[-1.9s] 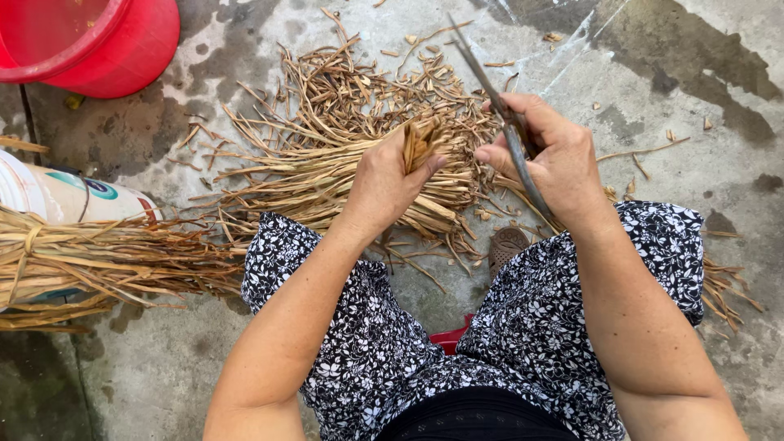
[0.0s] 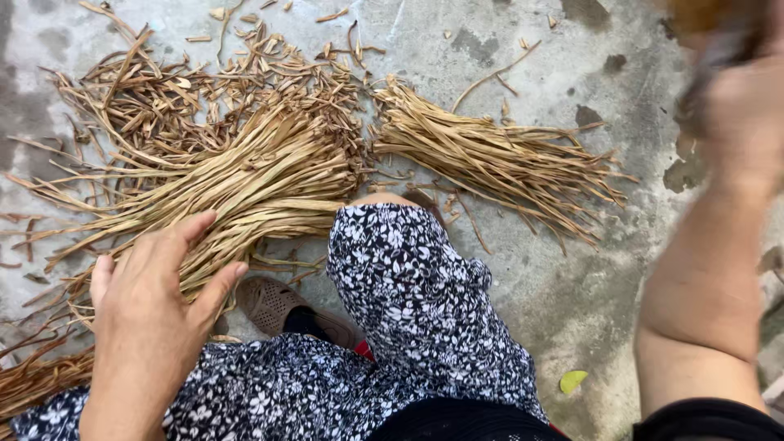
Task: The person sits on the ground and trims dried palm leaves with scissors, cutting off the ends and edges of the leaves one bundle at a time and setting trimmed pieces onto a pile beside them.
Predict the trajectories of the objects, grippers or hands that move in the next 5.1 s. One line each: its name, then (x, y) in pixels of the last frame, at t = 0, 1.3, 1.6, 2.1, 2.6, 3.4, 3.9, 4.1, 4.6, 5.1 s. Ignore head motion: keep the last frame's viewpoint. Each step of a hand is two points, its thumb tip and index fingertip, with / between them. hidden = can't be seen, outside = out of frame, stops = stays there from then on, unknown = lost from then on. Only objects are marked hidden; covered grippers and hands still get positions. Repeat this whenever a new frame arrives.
metal scissors: hidden (455, 86) (463, 53) (289, 130) (317, 113) (347, 119) (316, 87) (284, 104) (276, 132) (321, 87)
bundle of dried palm leaves: hidden hidden hidden hidden hidden (210, 176) (20, 164) (153, 186) (278, 197) (215, 219)
left hand: (242, 268)/(207, 214) (120, 298)/(70, 268) (100, 236)/(65, 219) (228, 203)/(224, 194) (259, 187)/(238, 167) (209, 205)/(191, 181) (76, 167)/(88, 158) (199, 205)/(225, 202) (323, 226)/(321, 195) (229, 216)/(263, 186)

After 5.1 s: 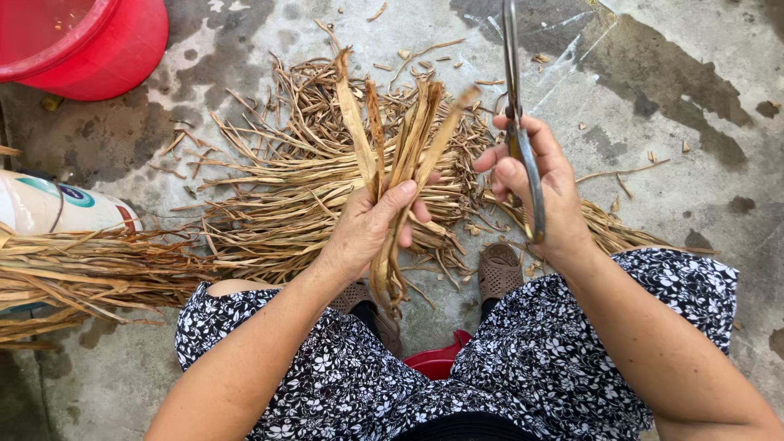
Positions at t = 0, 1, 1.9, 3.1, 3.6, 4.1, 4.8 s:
metal scissors: (516, 123) (485, 180) (464, 165) (521, 124) (530, 121) (521, 135) (454, 184)
bundle of dried palm leaves: (394, 184) (364, 178) (407, 173) (422, 187) (430, 189) (397, 179) (378, 167)
left hand: (411, 183)/(430, 175) (391, 185)/(390, 174) (427, 173)/(433, 165) (433, 180)/(451, 188) (441, 185)/(460, 177) (418, 171)/(423, 163) (383, 146)/(399, 142)
right hand: (499, 162)/(499, 122) (470, 224)/(480, 162) (437, 205)/(460, 144) (480, 162)/(507, 117) (484, 157)/(511, 112) (484, 173)/(497, 126) (439, 223)/(443, 184)

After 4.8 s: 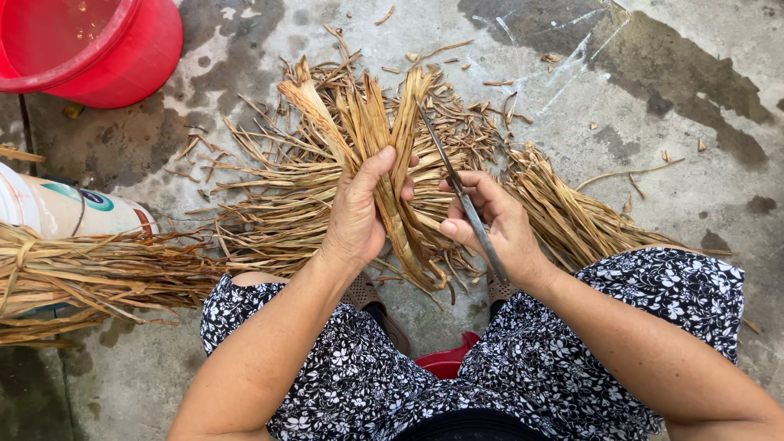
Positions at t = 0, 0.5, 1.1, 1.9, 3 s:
metal scissors: (457, 186) (484, 175) (491, 179) (494, 195) (498, 173)
bundle of dried palm leaves: (382, 172) (377, 172) (373, 173) (375, 175) (373, 186)
left hand: (386, 151)/(402, 146) (378, 147)/(389, 151) (398, 165)/(398, 159) (389, 156)/(409, 151) (402, 185)/(409, 187)
right hand: (442, 225)/(446, 186) (460, 209)/(467, 165) (469, 211)/(473, 158) (470, 226)/(471, 180) (469, 206)/(477, 175)

